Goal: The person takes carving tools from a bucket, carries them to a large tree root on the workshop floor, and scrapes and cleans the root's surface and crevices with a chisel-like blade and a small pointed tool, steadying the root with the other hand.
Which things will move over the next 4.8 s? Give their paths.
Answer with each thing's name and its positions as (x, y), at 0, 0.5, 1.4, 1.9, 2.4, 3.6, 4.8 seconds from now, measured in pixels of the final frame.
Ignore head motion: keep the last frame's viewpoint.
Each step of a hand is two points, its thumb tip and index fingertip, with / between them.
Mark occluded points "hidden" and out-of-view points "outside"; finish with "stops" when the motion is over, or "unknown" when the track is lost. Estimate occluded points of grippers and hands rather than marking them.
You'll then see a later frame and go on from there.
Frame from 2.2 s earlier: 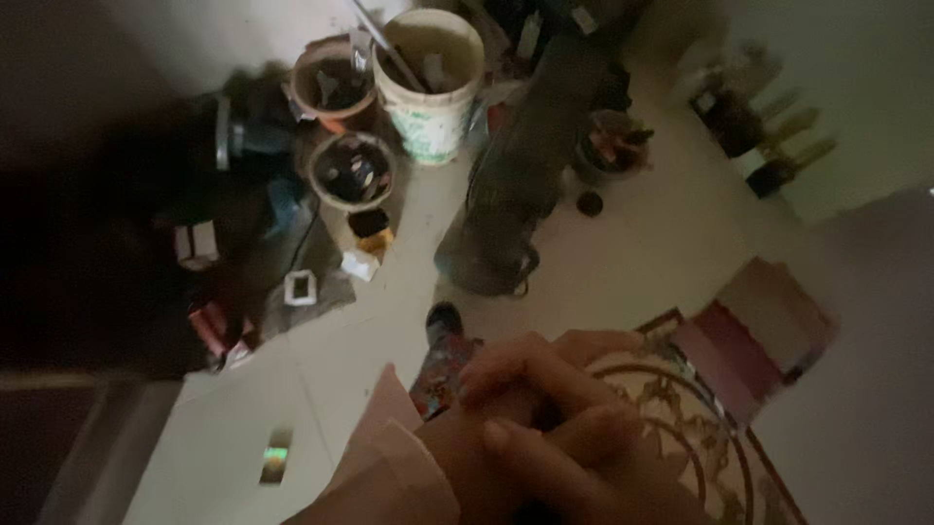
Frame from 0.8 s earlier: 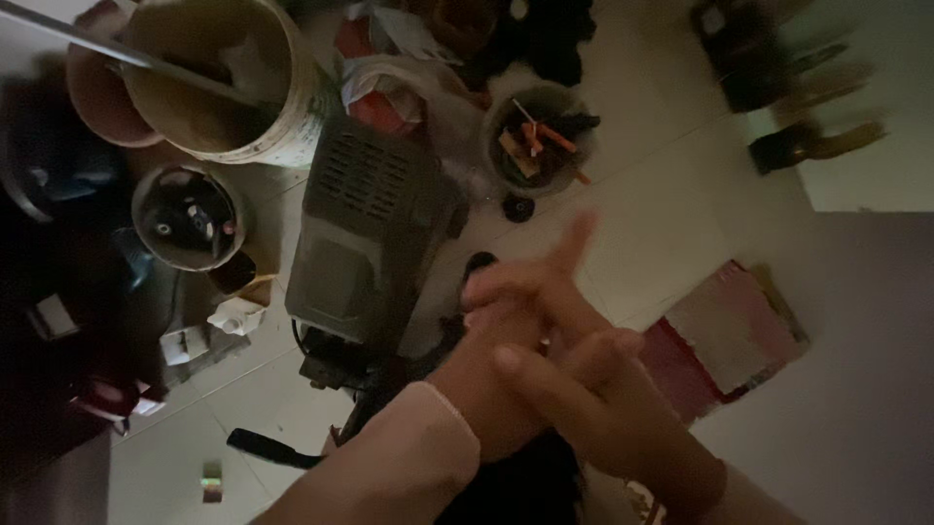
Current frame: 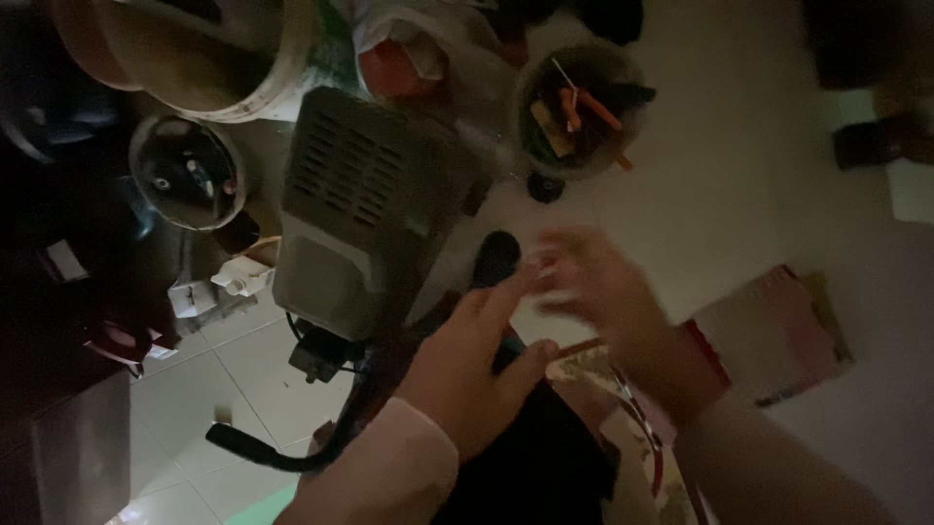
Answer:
long screwdriver with orange handle: (607, 149) (607, 159) (601, 241) outside outside outside outside
left hand: (543, 354)/(531, 271) (503, 331)/(506, 296) (492, 447)/(501, 395) outside outside outside outside
right hand: (552, 299)/(543, 240) (602, 165)/(612, 154) (604, 265)/(605, 290) outside outside outside outside

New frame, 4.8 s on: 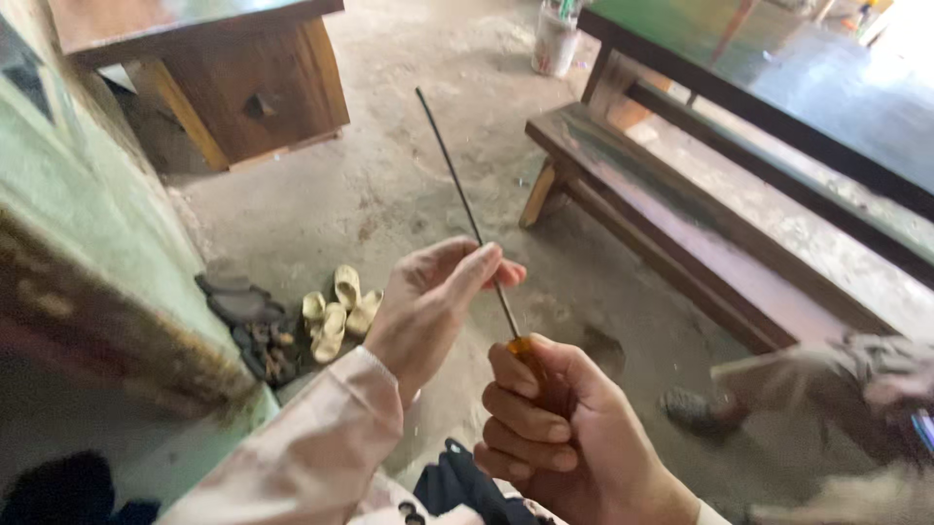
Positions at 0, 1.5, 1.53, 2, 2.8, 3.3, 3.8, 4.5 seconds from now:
long screwdriver with orange handle: (489, 265) (465, 26) (466, 22) outside outside outside outside outside
left hand: (491, 249)/(512, 273) outside/(474, 17) outside/(475, 12) outside outside outside outside outside
right hand: (535, 336)/(543, 396) (485, 69)/(485, 79) (486, 64)/(486, 74) outside outside outside outside outside

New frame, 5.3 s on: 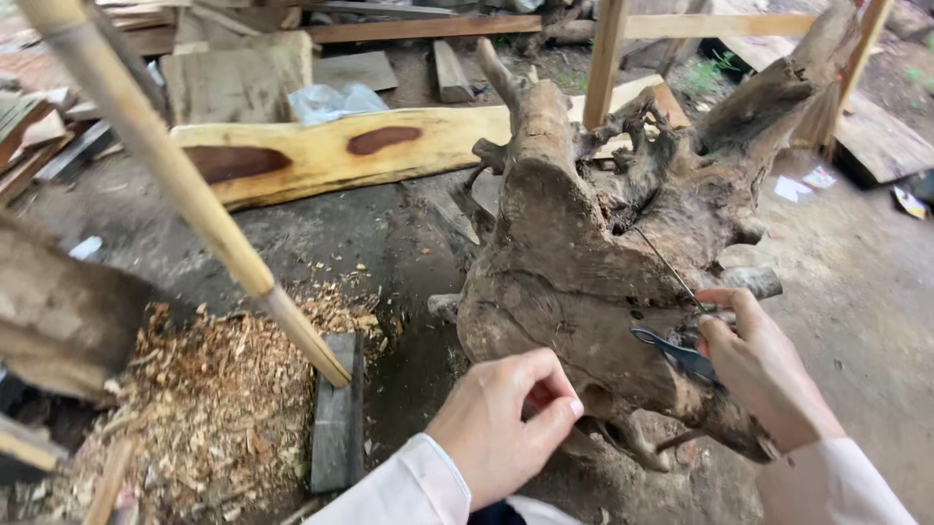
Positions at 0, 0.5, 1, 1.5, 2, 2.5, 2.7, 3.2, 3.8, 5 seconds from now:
long screwdriver with orange handle: (683, 283) (668, 273) (659, 283) (622, 296) (578, 318) (573, 326) (571, 327) (572, 354) (654, 267) (611, 277)
left hand: (575, 407)/(560, 405) (544, 332)/(530, 337) (551, 243)/(542, 241) (563, 213)/(568, 199) (565, 225)/(568, 205) (576, 217)/(574, 192) (576, 214)/(573, 192) (576, 210)/(573, 191) stops
right hand: (705, 318)/(703, 295) (684, 299)/(685, 285) (672, 300)/(671, 293) (625, 306)/(633, 307) (561, 325)/(564, 332) (556, 334)/(556, 344) (548, 336)/(550, 346) (543, 366)/(528, 375) (673, 267)/(672, 277) (626, 282)/(621, 288)

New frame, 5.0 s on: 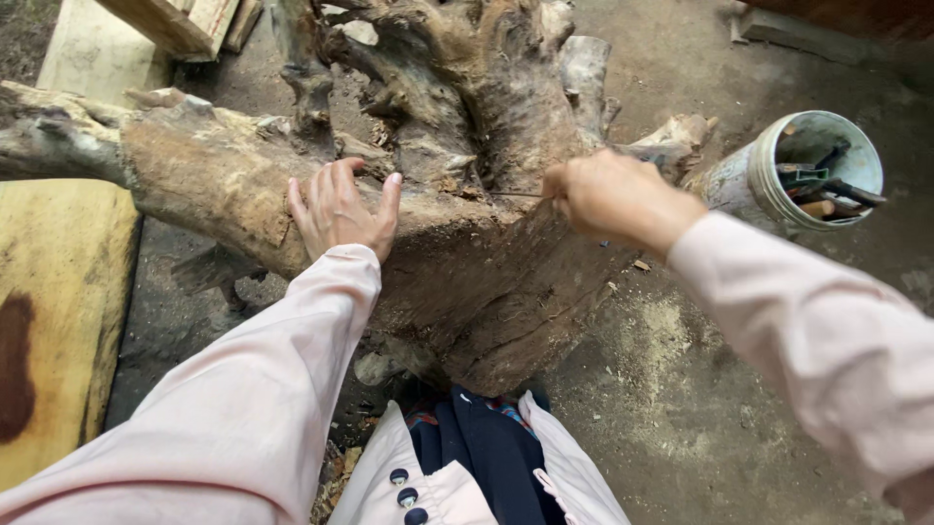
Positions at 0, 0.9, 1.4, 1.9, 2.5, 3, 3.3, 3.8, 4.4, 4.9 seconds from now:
long screwdriver with orange handle: (537, 195) (525, 145) (509, 129) (501, 113) (531, 131) (510, 165) (557, 184) (508, 149) (538, 219) (512, 243)
left hand: (395, 177)/(356, 163) (381, 174)/(341, 161) (371, 172)/(333, 163) (369, 174)/(335, 167) (379, 172)/(342, 166) (382, 173)/(347, 168) (384, 173)/(348, 166) (388, 175)/(353, 168) (387, 176)/(352, 171) (387, 184)/(354, 177)
right hand: (566, 189)/(552, 191) (545, 147)/(527, 154) (528, 110)/(520, 128) (517, 99)/(498, 110) (559, 132)/(536, 135) (543, 174)/(526, 174) (572, 183)/(560, 185) (526, 153)/(518, 157) (568, 241)/(557, 232) (522, 271)/(527, 277)

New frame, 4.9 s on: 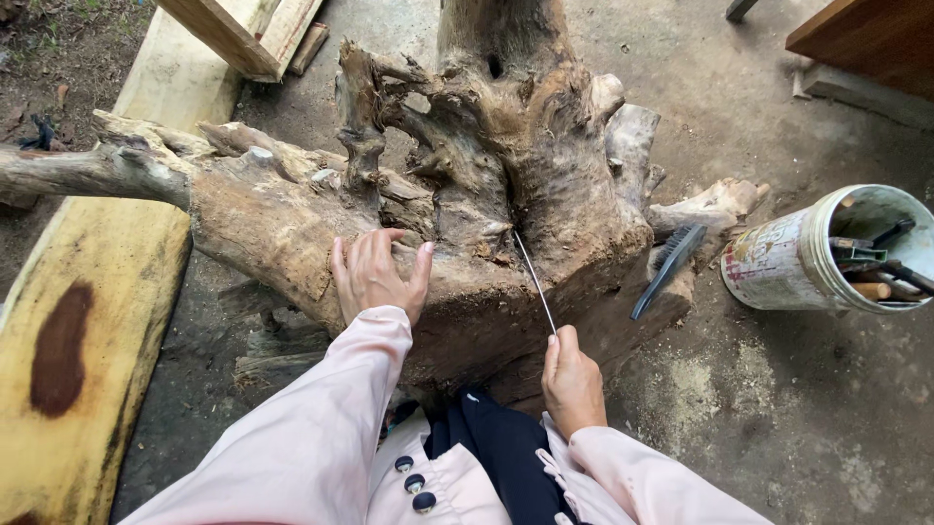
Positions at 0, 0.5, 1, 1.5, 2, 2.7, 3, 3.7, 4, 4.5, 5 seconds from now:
long screwdriver with orange handle: (546, 308) (553, 317) (552, 307) (557, 297) (567, 191) (563, 142) (528, 106) (554, 210) (551, 132) (568, 186) (572, 224)
right hand: (553, 338)/(558, 344) (562, 353)/(563, 358) (562, 321)/(566, 333) (562, 324)/(573, 321) (595, 193)/(575, 194) (563, 125)/(556, 128) (522, 24)/(524, 48) (553, 160)/(569, 209) (562, 37)/(563, 83) (576, 120)/(581, 165) (575, 196)/(566, 212)

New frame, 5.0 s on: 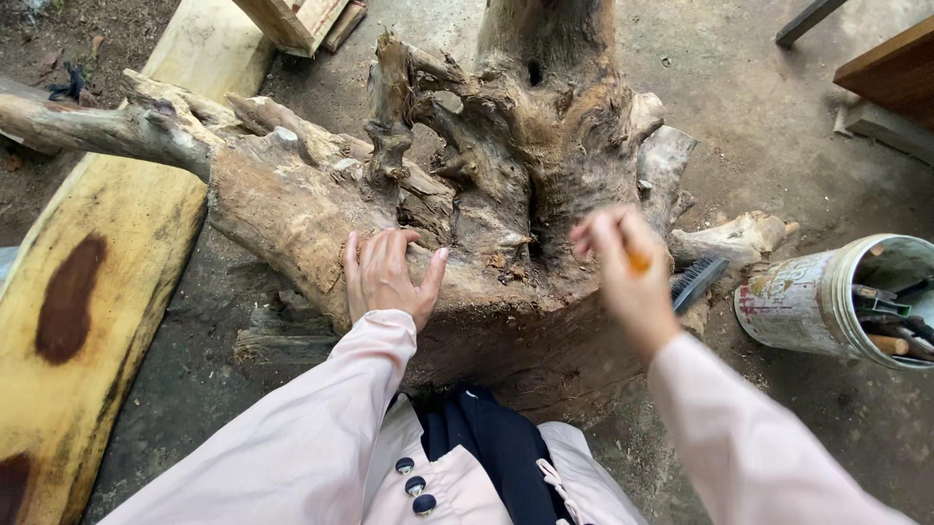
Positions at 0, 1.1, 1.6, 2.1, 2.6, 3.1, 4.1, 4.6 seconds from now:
long screwdriver with orange handle: (591, 251) (602, 227) (604, 186) (580, 196) (591, 220) (608, 239) (601, 206) (587, 188)
left hand: (444, 252)/(415, 236) (444, 252)/(417, 237) (444, 250)/(417, 237) (447, 250)/(417, 236) (453, 254)/(426, 240) (460, 258)/(434, 245) (442, 247)/(415, 238) (435, 246)/(409, 237)
right hand: (598, 223)/(587, 238) (630, 135)/(618, 180) (631, 110)/(619, 153) (597, 126)/(590, 165) (594, 147)/(600, 187) (636, 160)/(628, 202) (623, 127)/(615, 167) (629, 107)/(605, 141)

